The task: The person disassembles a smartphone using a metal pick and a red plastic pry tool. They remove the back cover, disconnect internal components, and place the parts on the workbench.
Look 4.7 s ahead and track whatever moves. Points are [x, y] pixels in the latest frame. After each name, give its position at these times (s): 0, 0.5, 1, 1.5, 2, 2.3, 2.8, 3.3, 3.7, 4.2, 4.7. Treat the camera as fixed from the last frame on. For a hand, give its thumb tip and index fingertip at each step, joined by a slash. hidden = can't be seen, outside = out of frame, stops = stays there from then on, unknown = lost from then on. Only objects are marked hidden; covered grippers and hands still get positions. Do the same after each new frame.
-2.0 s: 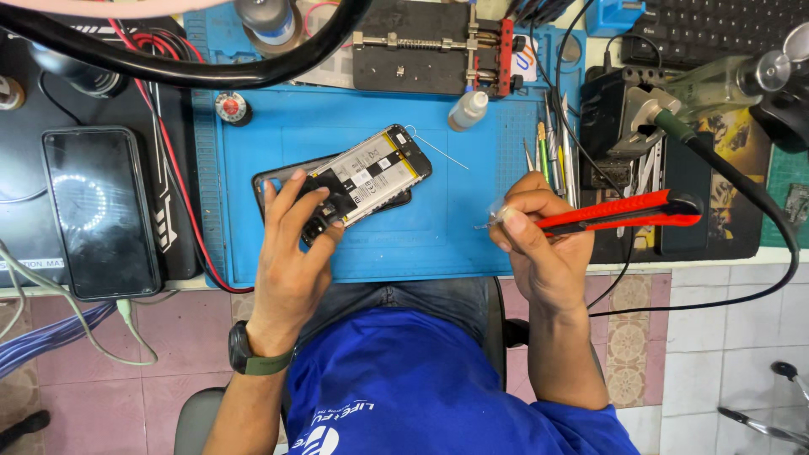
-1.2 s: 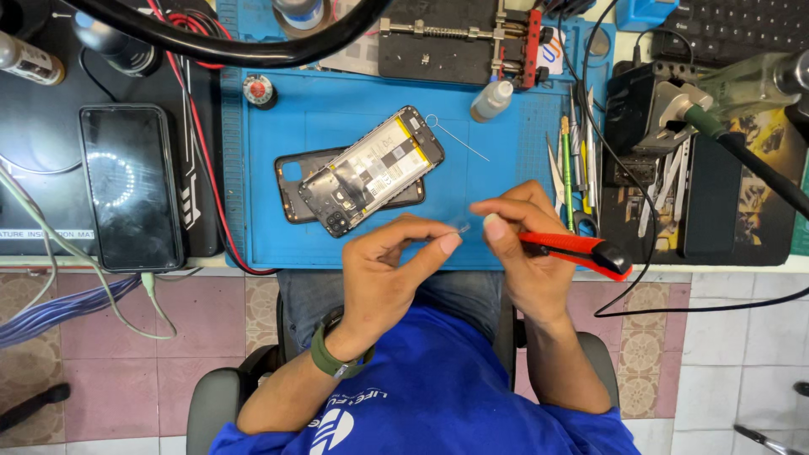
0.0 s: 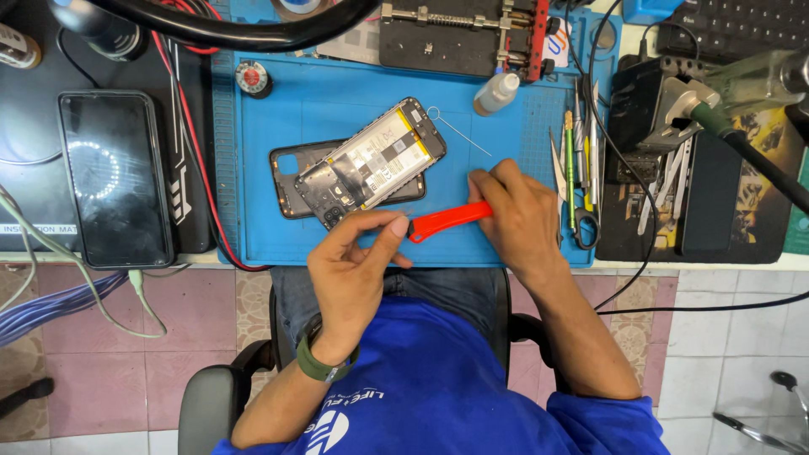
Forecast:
red utility knife: [458, 216] [455, 233] [539, 235] [543, 179] [469, 308] [455, 309] [448, 230] [459, 228] [524, 207] [535, 207] [555, 176]
small clear plastic strip: [407, 215] [404, 219] [437, 225] [440, 218] [443, 227] [442, 227] [412, 213] [409, 209] [449, 226] [457, 222] [449, 208]
left hand: [402, 226]/[402, 214] [397, 231]/[396, 222] [420, 236]/[421, 229] [427, 243]/[435, 231] [432, 242]/[436, 232] [433, 245]/[434, 229] [411, 223]/[416, 212] [405, 223]/[407, 214] [441, 242]/[443, 236] [444, 249]/[450, 237] [435, 235]/[441, 225]
right hand: [471, 187]/[475, 174] [465, 204]/[457, 180] [461, 223]/[458, 207] [478, 200]/[464, 204] [448, 239]/[450, 223] [453, 245]/[450, 226] [469, 207]/[466, 183] [464, 202]/[470, 191] [455, 227]/[455, 224] [460, 224]/[461, 233] [482, 214]/[477, 204]

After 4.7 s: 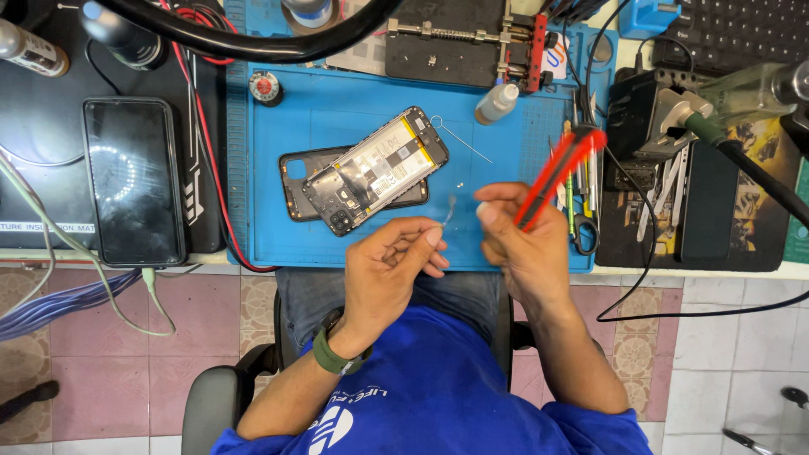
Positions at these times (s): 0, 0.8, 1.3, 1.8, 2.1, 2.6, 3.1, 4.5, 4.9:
red utility knife: [554, 178] [471, 292] [456, 303] [455, 293] [461, 235] [460, 233] [463, 228] [382, 319] [382, 335]
small clear plastic strip: [449, 211] [449, 232] [448, 229] [448, 226] [427, 225] [402, 226] [398, 226] [297, 238] [262, 237]
left hand: [435, 238]/[440, 227] [443, 243]/[445, 233] [440, 240]/[444, 231] [441, 235]/[441, 223] [428, 235]/[426, 220] [398, 235]/[399, 226] [396, 236]/[397, 228] [297, 245]/[294, 241] [262, 244]/[260, 243]
right hand: [481, 217]/[476, 207] [456, 239]/[458, 227] [461, 246]/[456, 226] [458, 235]/[458, 224] [470, 206]/[472, 194] [467, 206]/[469, 193] [468, 204]/[469, 189] [414, 293]/[406, 286] [395, 311]/[386, 304]

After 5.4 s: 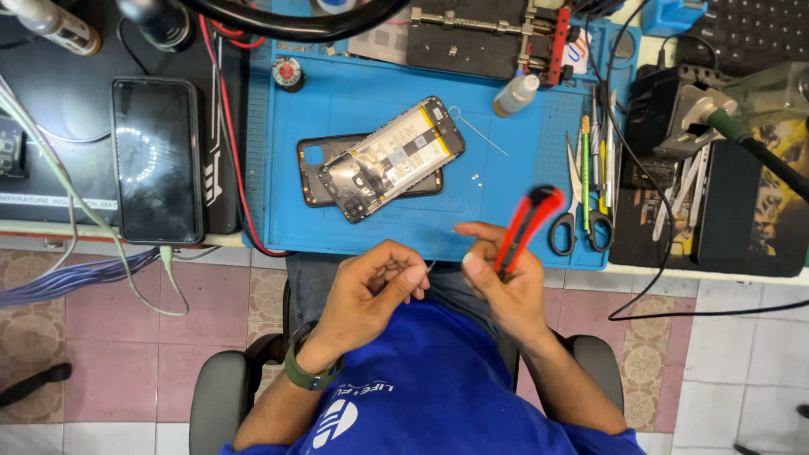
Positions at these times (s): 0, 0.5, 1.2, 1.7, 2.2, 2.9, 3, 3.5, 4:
red utility knife: [525, 230] [582, 149] [561, 160] stops
small clear plastic strip: [430, 265] [433, 262] [403, 289] [385, 298] [396, 297] [387, 288] hidden hidden hidden
left hand: [417, 271]/[421, 271] [422, 267]/[426, 263] [405, 292]/[409, 279] [386, 303]/[400, 298] [392, 297]/[402, 300] [389, 292]/[389, 275] [388, 291]/[385, 271] [337, 288]/[335, 273] [356, 289]/[356, 280]
right hand: [472, 261]/[465, 253] [566, 191]/[597, 154] [405, 300]/[398, 294] [396, 313]/[387, 298] [399, 307]/[397, 297] [395, 301]/[390, 288] [400, 288]/[400, 283] [390, 204]/[394, 191] [391, 201]/[396, 190]

